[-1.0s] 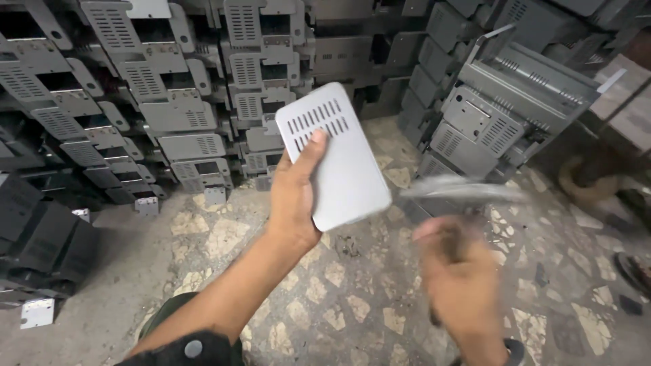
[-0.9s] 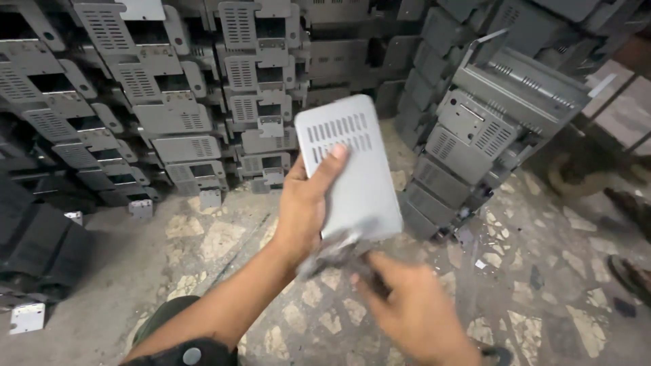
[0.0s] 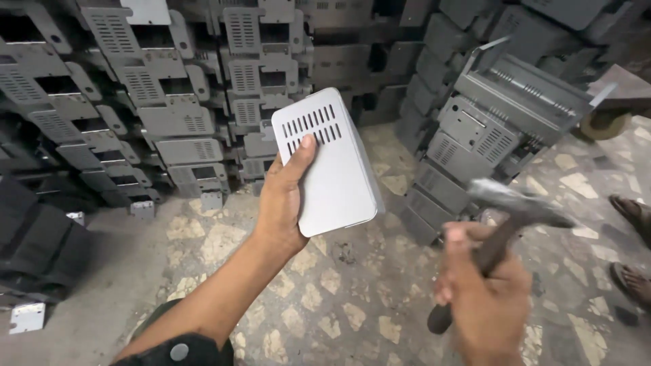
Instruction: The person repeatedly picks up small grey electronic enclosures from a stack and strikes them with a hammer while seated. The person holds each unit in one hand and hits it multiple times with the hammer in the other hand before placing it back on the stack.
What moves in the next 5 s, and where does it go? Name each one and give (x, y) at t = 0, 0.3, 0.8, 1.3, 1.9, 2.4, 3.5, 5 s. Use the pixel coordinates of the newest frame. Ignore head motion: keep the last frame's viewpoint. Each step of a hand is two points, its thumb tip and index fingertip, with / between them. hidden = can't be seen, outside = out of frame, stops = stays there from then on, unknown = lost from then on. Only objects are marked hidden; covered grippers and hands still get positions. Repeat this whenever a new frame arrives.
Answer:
grey vented metal enclosure: (328, 163) (321, 162) (321, 161) (321, 157) (327, 171) (321, 173) (372, 227) (367, 225)
hammer with dark handle: (503, 234) (418, 235) (439, 229) (475, 231) (474, 243) (408, 227) (555, 222) (457, 219)
left hand: (307, 144)/(319, 139) (306, 143)/(318, 137) (303, 144)/(314, 138) (303, 141)/(313, 134) (307, 153)/(321, 151) (299, 155)/(315, 156) (373, 233)/(371, 213) (374, 222)/(371, 207)
right hand: (450, 242)/(447, 232) (398, 255)/(394, 257) (414, 246)/(411, 247) (434, 242)/(435, 238) (427, 237)/(429, 237) (395, 236)/(402, 239) (507, 215)/(493, 211) (438, 224)/(432, 233)

